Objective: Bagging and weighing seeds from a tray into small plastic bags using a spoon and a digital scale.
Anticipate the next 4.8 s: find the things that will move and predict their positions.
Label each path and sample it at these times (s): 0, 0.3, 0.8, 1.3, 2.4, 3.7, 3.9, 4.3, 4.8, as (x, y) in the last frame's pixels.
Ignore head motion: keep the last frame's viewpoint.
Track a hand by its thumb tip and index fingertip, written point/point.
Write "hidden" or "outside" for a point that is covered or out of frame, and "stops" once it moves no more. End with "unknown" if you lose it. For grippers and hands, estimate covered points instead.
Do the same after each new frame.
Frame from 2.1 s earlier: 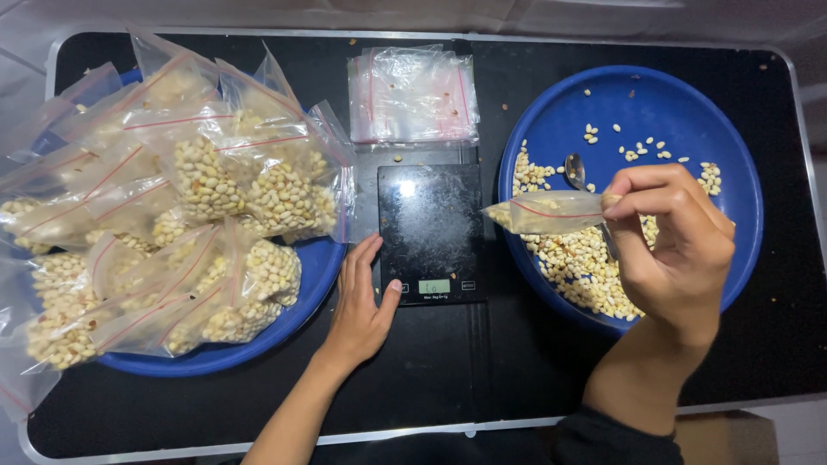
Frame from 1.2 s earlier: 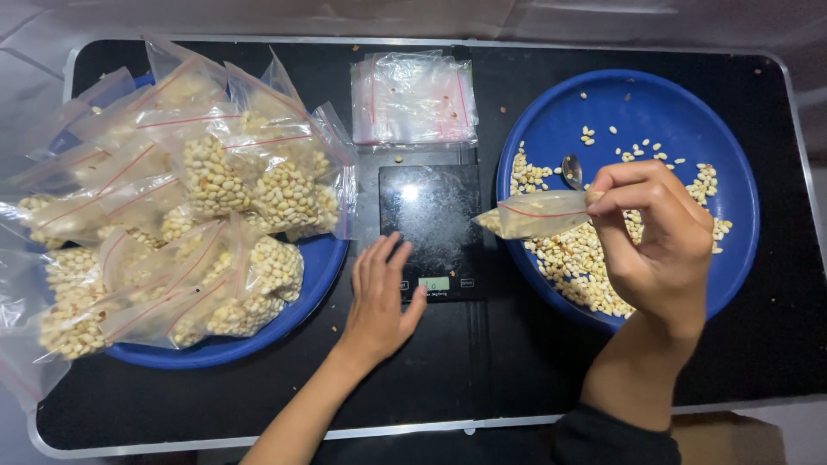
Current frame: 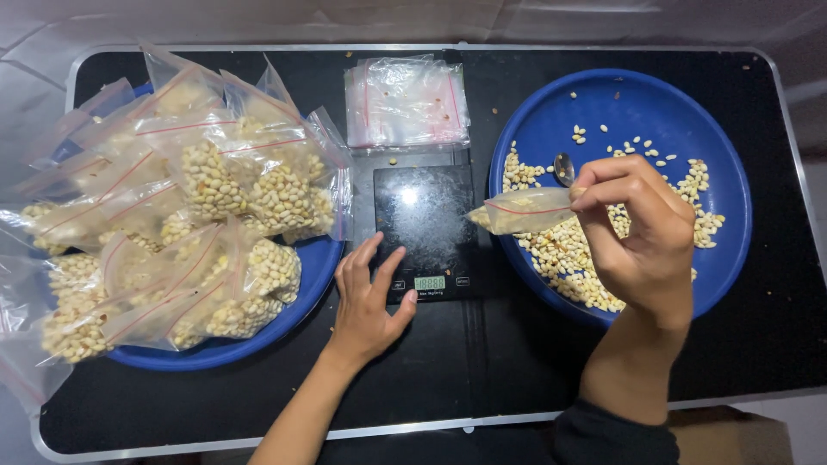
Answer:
small clear zip bag of seeds: (525, 212) (524, 214) (520, 215) (519, 215) (496, 214) (457, 216) (439, 210) (423, 216) (441, 223)
left hand: (411, 292)/(403, 251) (400, 282)/(393, 245) (392, 281)/(390, 244) (392, 281)/(389, 244) (394, 280)/(392, 242) (406, 282)/(392, 240) (453, 277)/(382, 206) (465, 231)/(409, 167) (476, 243)/(436, 180)
right hand: (580, 191)/(579, 206) (578, 191)/(576, 206) (575, 193)/(570, 208) (571, 192)/(568, 207) (541, 195)/(529, 213) (495, 200)/(486, 210) (474, 203)/(467, 209) (442, 226)/(433, 227) (582, 208)/(593, 200)

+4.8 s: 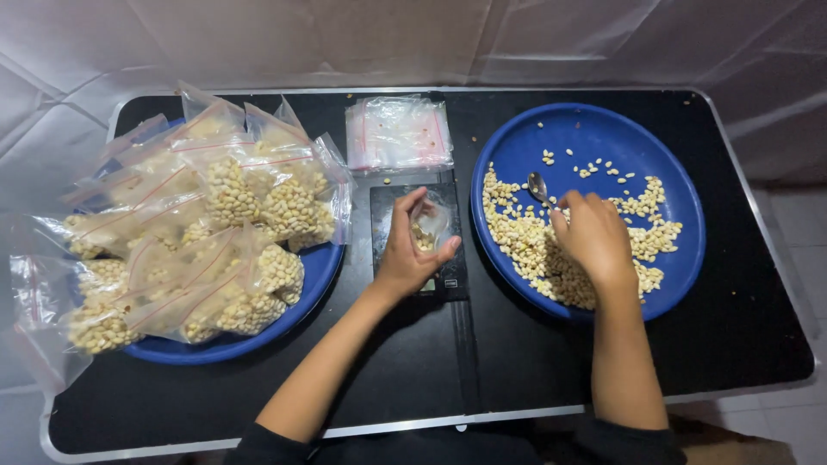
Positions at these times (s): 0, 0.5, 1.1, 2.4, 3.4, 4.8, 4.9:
metal spoon: (548, 200) (551, 203) (574, 204) (564, 211) (528, 198) (591, 210) (579, 207)
left hand: (460, 242)/(423, 189) (463, 251)/(425, 195) (463, 251)/(432, 202) (477, 251)/(438, 193) (472, 269)/(427, 195) (461, 265)/(431, 199) (462, 261)/(434, 200)
right hand: (554, 215)/(563, 209) (564, 227)/(569, 224) (593, 217)/(590, 211) (580, 206)/(567, 207) (554, 211)/(555, 204) (601, 213)/(601, 210) (594, 209)/(592, 205)

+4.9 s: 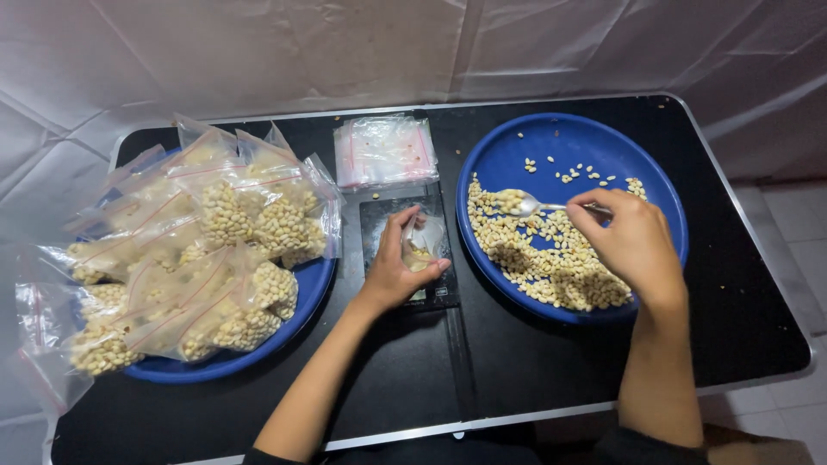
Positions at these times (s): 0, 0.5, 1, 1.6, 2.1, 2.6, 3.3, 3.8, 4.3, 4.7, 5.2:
metal spoon: (548, 207) (453, 225) (520, 197) (587, 231) (562, 237) (588, 217) (542, 241) (548, 236) (545, 228) (546, 221) (490, 205)
left hand: (449, 267)/(419, 211) (451, 270)/(414, 208) (417, 250)/(412, 205) (403, 228)/(416, 208) (421, 220)/(420, 213) (396, 222)/(400, 210) (448, 260)/(397, 203) (449, 231)/(398, 202) (445, 240)/(404, 203) stops
right hand: (570, 210)/(569, 207) (472, 232)/(478, 234) (542, 204)/(549, 201) (608, 231)/(609, 231) (580, 240)/(583, 242) (608, 223)/(613, 224) (550, 246)/(545, 239) (556, 238)/(558, 238) (556, 233)/(560, 234) (560, 227)/(564, 228) (508, 205)/(510, 206)

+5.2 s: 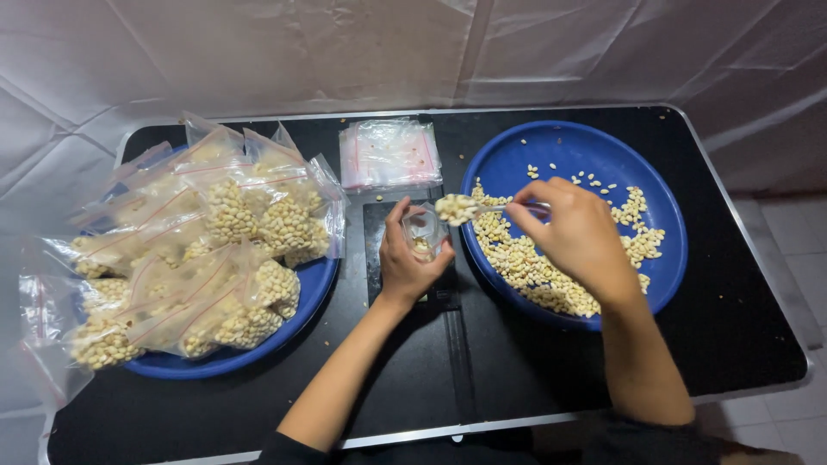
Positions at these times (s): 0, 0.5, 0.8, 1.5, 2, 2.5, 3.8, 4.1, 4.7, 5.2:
small clear zip bag of seeds: (423, 232) (421, 234) (421, 239) (419, 240) (419, 242) (422, 235) (423, 237) (420, 238) (429, 242) (424, 250)
metal spoon: (495, 208) (440, 231) (500, 187) (538, 193) (537, 207) (539, 208) (453, 221) (497, 194) (547, 236) (546, 240)
left hand: (445, 243)/(406, 199) (445, 241)/(404, 198) (448, 254)/(407, 200) (396, 243)/(392, 208) (394, 242)/(391, 212) (448, 249)/(396, 199) (447, 252)/(400, 197) (428, 253)/(398, 201) (412, 214)/(414, 213) (399, 211)/(402, 213)
right hand: (513, 208)/(515, 210) (447, 239)/(456, 233) (525, 194)/(535, 202) (549, 196)/(556, 196) (545, 211)/(556, 212) (549, 207)/(560, 211) (475, 215)/(483, 221) (520, 197)/(529, 197) (561, 236)/(570, 232) (430, 267)/(428, 236)

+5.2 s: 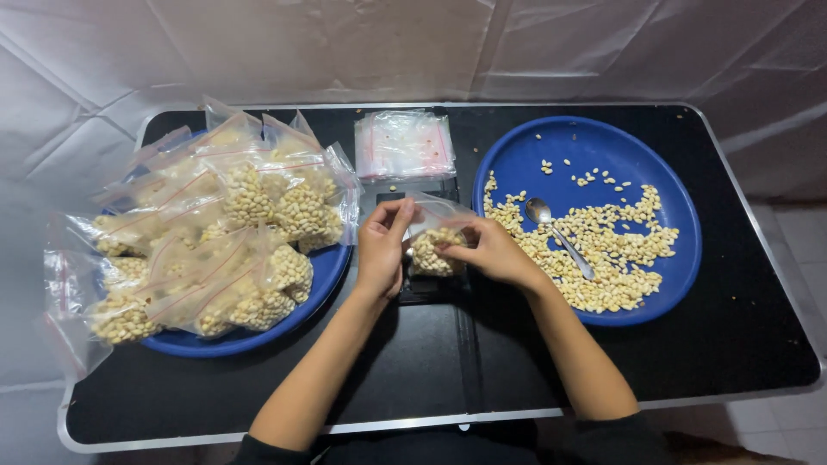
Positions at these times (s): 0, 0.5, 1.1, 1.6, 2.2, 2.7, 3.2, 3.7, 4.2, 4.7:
metal spoon: (557, 234) (557, 234) (555, 230) (553, 228) (557, 209) (536, 226) (544, 218) (490, 213) (457, 223) (580, 211)
left hand: (412, 200)/(414, 203) (413, 202)/(413, 202) (407, 209)/(409, 202) (451, 243)/(413, 201) (412, 216)/(414, 197) (459, 244)/(401, 194) (463, 235)/(413, 200) (458, 237)/(409, 209) stops
right hand: (440, 257)/(439, 227) (454, 220)/(443, 219) (522, 211)/(520, 210) (564, 247)/(570, 246) (572, 219)/(570, 219) (548, 228)/(546, 230) (555, 221)/(560, 228) (505, 217)/(509, 215) (481, 222)/(476, 225) (587, 216)/(604, 221)

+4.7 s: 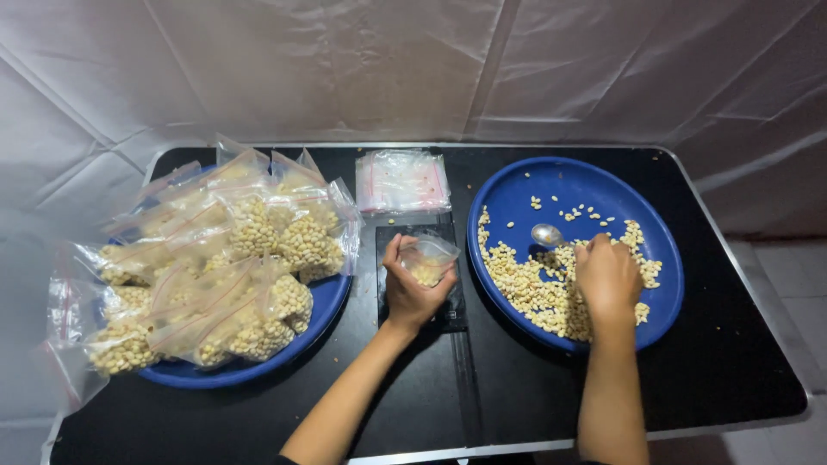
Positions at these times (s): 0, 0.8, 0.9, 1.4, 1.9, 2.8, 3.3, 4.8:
small clear zip bag of seeds: (428, 262) (432, 264) (432, 266) (431, 267) (431, 269) (438, 284) stops
metal spoon: (569, 244) (541, 253) (542, 252) (544, 252) (548, 266) stops
left hand: (450, 268)/(399, 237) (430, 278)/(405, 235) (421, 274)/(405, 234) (406, 260)/(413, 239) (407, 248)/(410, 251) (441, 276)/(435, 274) (449, 283)/(444, 278) (432, 272)/(426, 271)
right hand: (575, 249)/(591, 254) (549, 261)/(560, 260) (550, 259)/(561, 259) (554, 262)/(564, 260) (466, 267)/(466, 254) (457, 273)/(459, 271) (450, 279)/(452, 277) (463, 266)/(463, 266)

